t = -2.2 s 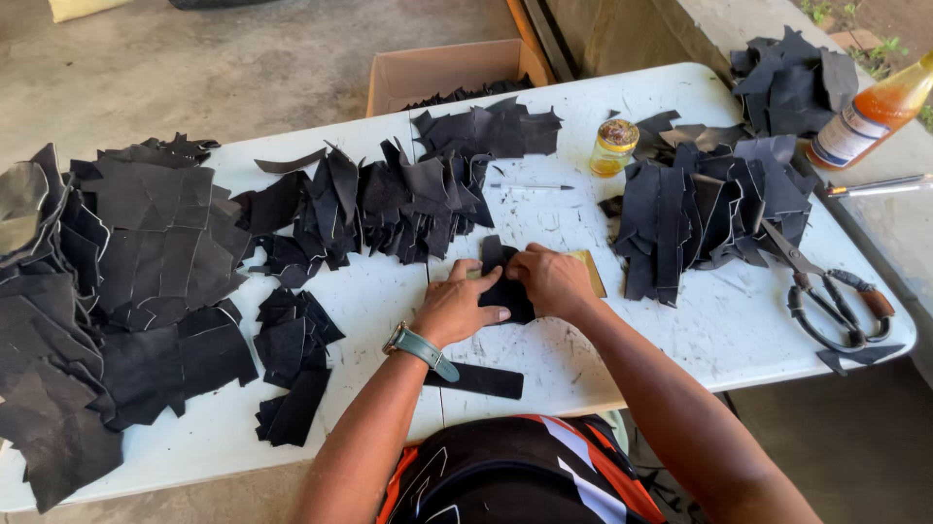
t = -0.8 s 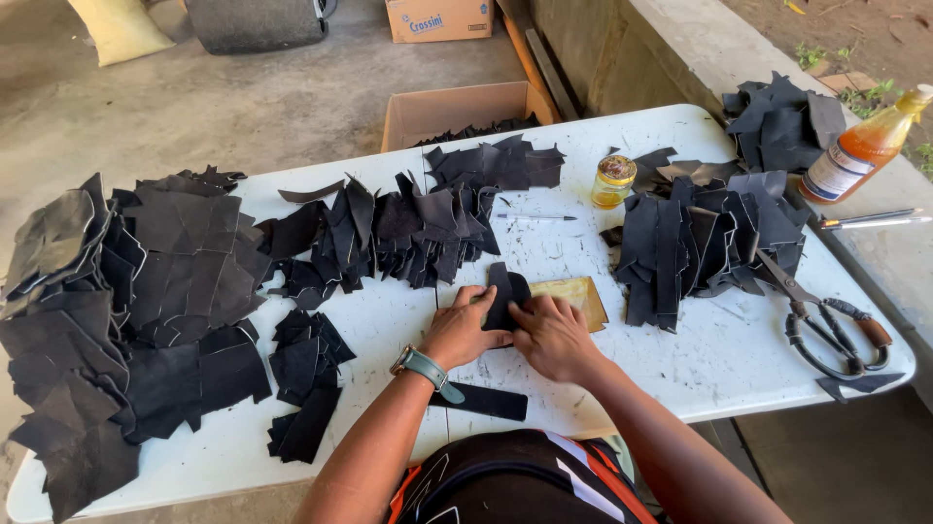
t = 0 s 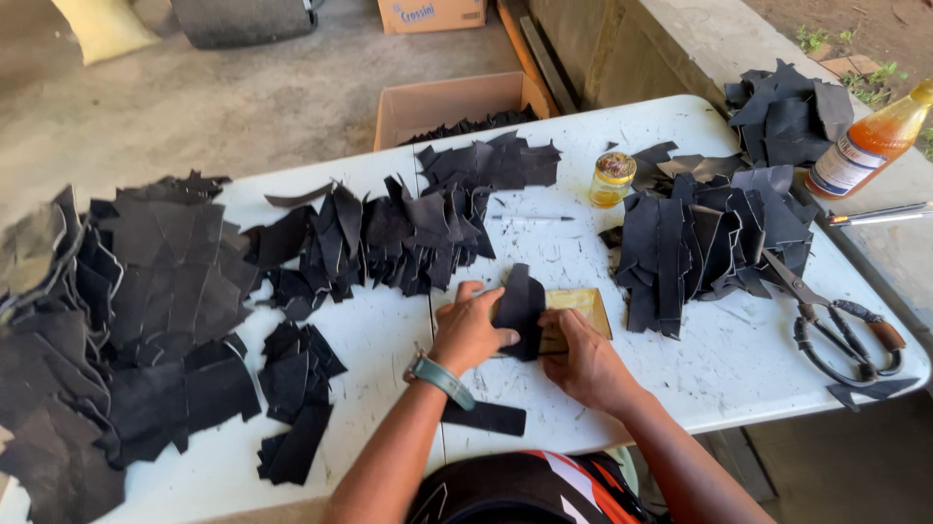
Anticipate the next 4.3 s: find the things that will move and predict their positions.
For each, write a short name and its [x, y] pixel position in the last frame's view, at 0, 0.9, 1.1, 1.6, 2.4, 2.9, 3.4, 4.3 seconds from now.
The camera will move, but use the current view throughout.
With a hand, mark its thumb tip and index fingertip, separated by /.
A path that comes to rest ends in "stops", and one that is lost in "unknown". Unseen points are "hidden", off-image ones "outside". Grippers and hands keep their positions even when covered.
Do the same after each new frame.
rounded black leather piece with tab: [520, 313] [529, 292] [635, 217] [647, 243] stops
yellowish rectangular board: [561, 319] [561, 319] [561, 319] [548, 325] [525, 336] stops
rectangular black leather strip: [484, 416] [484, 416] [484, 416] [484, 416] [450, 377] [505, 329] [526, 321] [514, 353]
bunch of small angular black leather scraps: [299, 362] [299, 362] [299, 362] [299, 362] [299, 362] [302, 353] [393, 340] [386, 330]
small stack of oblong black leather scraps: [293, 448] [293, 448] [293, 448] [293, 448] [293, 448] [318, 438] [419, 423] [419, 423]
left hand: [513, 339]/[495, 289] [546, 286]/[544, 272] [484, 280]/[486, 267] [430, 377]/[425, 357] [421, 387]/[422, 371] [332, 373]/[292, 337] [341, 331]/[349, 321] [449, 410]/[421, 325]
right hand: [546, 361]/[545, 321] [567, 282]/[567, 266] [667, 213]/[679, 198] [548, 358]/[538, 326] [474, 398]/[472, 333] [531, 337]/[517, 329] [549, 329]/[547, 300] [533, 329]/[525, 313]

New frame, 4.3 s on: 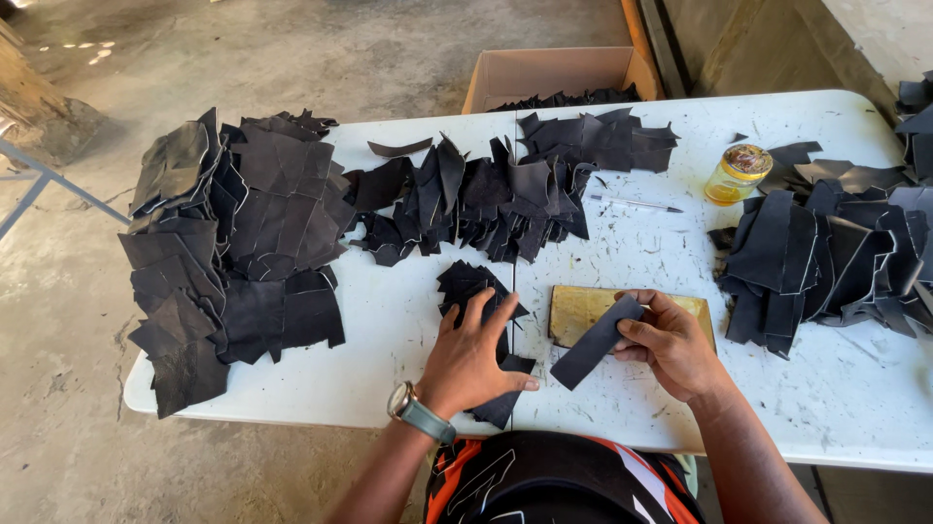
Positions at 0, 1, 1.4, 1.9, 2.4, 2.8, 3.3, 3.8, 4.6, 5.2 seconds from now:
yellowish rectangular board: [630, 322] [630, 322] [630, 322] [630, 322] [630, 322] [630, 322] [630, 322] [614, 327] [600, 325] [600, 325]
rectangular black leather strip: [598, 342] [611, 346] [615, 344] [589, 323] [570, 313] [573, 312] [533, 311] [493, 318] [387, 270] [348, 304]
bunch of small angular black leather scraps: [475, 297] [418, 306] [416, 305] [410, 312] [410, 312] [410, 312] [413, 307] [401, 309] stops
small stack of oblong black leather scraps: [499, 394] [499, 394] [499, 394] [499, 394] [499, 394] [499, 394] [499, 394] [499, 394] [480, 392] [479, 371]
left hand: [530, 387]/[511, 297] [392, 281]/[390, 260] [418, 330]/[393, 290] [378, 302]/[378, 290] [376, 296]/[375, 277] [400, 334]/[397, 316] [400, 343]/[385, 311] [444, 351]/[428, 316] [383, 299]/[368, 276] [415, 360]/[377, 311]
right hand: [628, 321]/[620, 303] [635, 321]/[623, 300] [639, 317]/[626, 296] [621, 301]/[613, 280] [597, 286]/[586, 265] [599, 286]/[587, 267] [549, 279]/[539, 263] [554, 324]/[553, 290] [519, 420]/[506, 386] [529, 370]/[521, 336]

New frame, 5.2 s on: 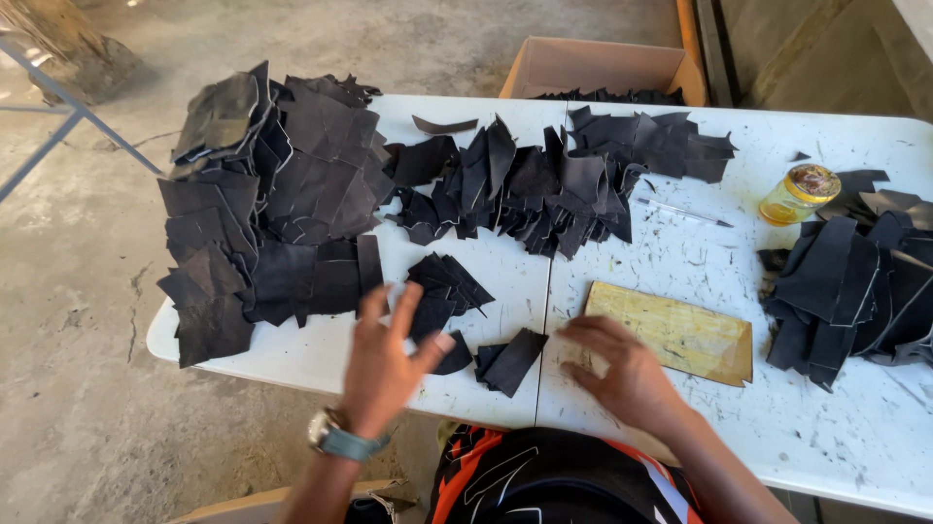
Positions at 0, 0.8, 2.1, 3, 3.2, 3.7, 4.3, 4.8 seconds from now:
yellowish rectangular board: [669, 333] [662, 337] [627, 310] [677, 352] [694, 349] [733, 394] stops
bunch of small angular black leather scraps: [446, 291] [446, 291] [437, 288] [434, 308] stops
small stack of oblong black leather scraps: [510, 361] [509, 341] [496, 342] [483, 365] stops
small curved black leather scrap: [452, 355] [481, 343] hidden [431, 357] stops
clear ballpoint pen: [685, 213] [685, 213] [685, 213] [704, 224] [703, 237] stops
gray-black leather wedge: hidden hidden hidden hidden hidden hidden [630, 316] [607, 309]
left hand: [448, 343]/[412, 289] [473, 329]/[465, 301] [518, 353]/[506, 295] [630, 413]/[635, 343] [643, 403]/[646, 334] [656, 292]/[654, 276] [647, 376]/[649, 330] [626, 335]/[628, 252]
right hand: [563, 367]/[557, 331] [620, 370]/[638, 313] [585, 356]/[590, 294] [639, 251]/[645, 244] [656, 274]/[663, 255] [690, 303]/[692, 259] [722, 304]/[730, 263] [725, 306]/[735, 271]

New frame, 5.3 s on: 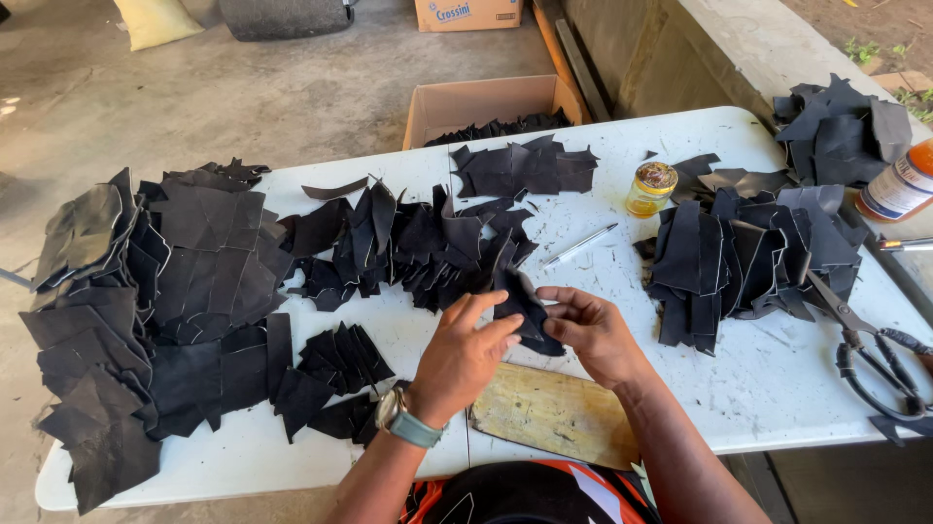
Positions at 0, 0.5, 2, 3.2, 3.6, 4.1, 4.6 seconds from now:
yellowish rectangular board: [551, 413] [551, 413] [538, 392] [540, 384] stops
triangular black leather piece: [534, 320] [536, 317] [484, 386] [492, 390] [486, 389] [480, 304] [505, 318]
long tapered black leather piece: hidden hidden hidden [499, 271] [494, 275] [529, 275] [530, 325]
gray-black leather wedge: [475, 322] [448, 320] stops
left hand: [518, 344]/[521, 318] [424, 275]/[401, 252] [476, 413]/[477, 357] [488, 430]/[494, 372] [481, 423]/[486, 367] [483, 299]/[487, 296] [500, 305]/[497, 300]
right hand: [548, 329]/[538, 297] [556, 327]/[539, 295] [555, 401]/[553, 343] [507, 267]/[526, 254] [503, 285]/[500, 273] [537, 273]/[537, 265] [539, 333]/[541, 326]

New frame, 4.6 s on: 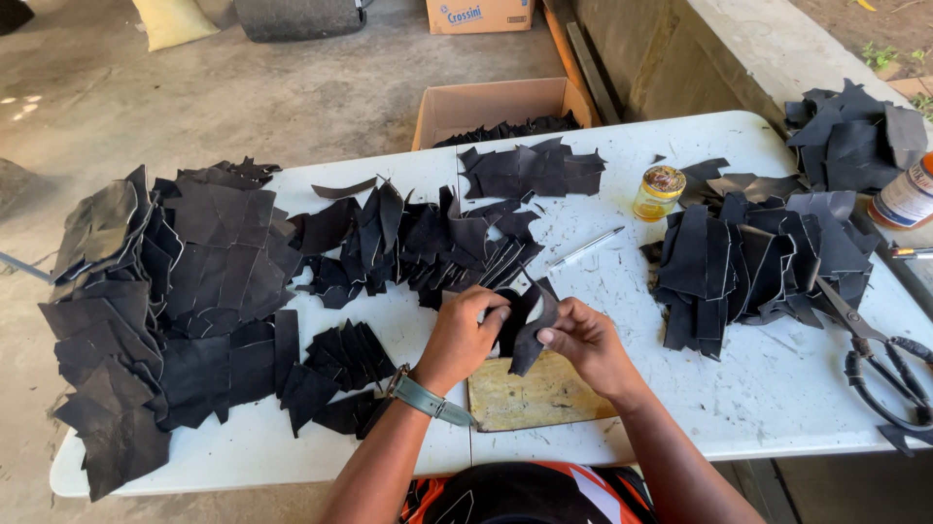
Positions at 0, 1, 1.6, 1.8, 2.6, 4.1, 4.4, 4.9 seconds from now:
triangular black leather piece: [507, 320] [489, 379] [485, 384] [486, 382] [485, 383] [487, 388] [491, 385] [482, 387]
long tapered black leather piece: [532, 327] [579, 351] [600, 328] [592, 336] [549, 367] [531, 364] [535, 377] [508, 384]
short dark leather offcut: hidden [514, 335] [514, 335] [514, 335] [503, 332] [495, 285] stops
left hand: [502, 307]/[500, 302] [477, 407]/[486, 355] [479, 416]/[488, 351] [478, 416]/[489, 351] [499, 320]/[490, 298] [476, 398]/[496, 360] [481, 407]/[495, 365] [470, 406]/[496, 358]
right hand: [540, 336]/[542, 329] [598, 358]/[598, 336] [610, 351]/[580, 339] [588, 371]/[606, 321] [575, 382]/[561, 355] [536, 396]/[525, 358] [528, 419]/[533, 353] [511, 436]/[506, 368]

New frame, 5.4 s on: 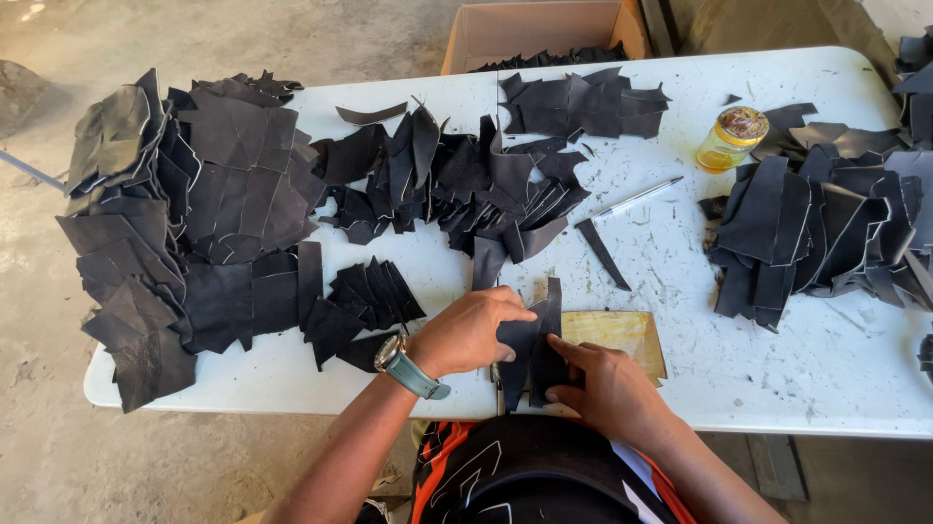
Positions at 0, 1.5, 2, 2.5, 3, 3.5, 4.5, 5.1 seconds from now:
yellowish rectangular board: [586, 349] [586, 330] [593, 344] stops
triangular black leather piece: [518, 349] [509, 343] [516, 341] [514, 340] [515, 340] [514, 339] [543, 320] [546, 310]
long tapered black leather piece: [548, 346] [552, 333] [555, 336] [545, 332] [545, 332] [550, 331] [589, 318] [591, 305]
left hand: [509, 361]/[530, 317] [506, 373]/[522, 313] [504, 365]/[534, 311] [503, 365]/[530, 308] [503, 365]/[531, 309] [504, 366]/[532, 311] [540, 313]/[545, 290] [549, 287]/[540, 264]
right hand: [554, 397]/[547, 328] [547, 405]/[529, 373] [552, 407]/[524, 376] [557, 410]/[525, 380] [558, 407]/[525, 376] [594, 395]/[532, 368] [596, 319]/[587, 296] [584, 318]/[564, 310]

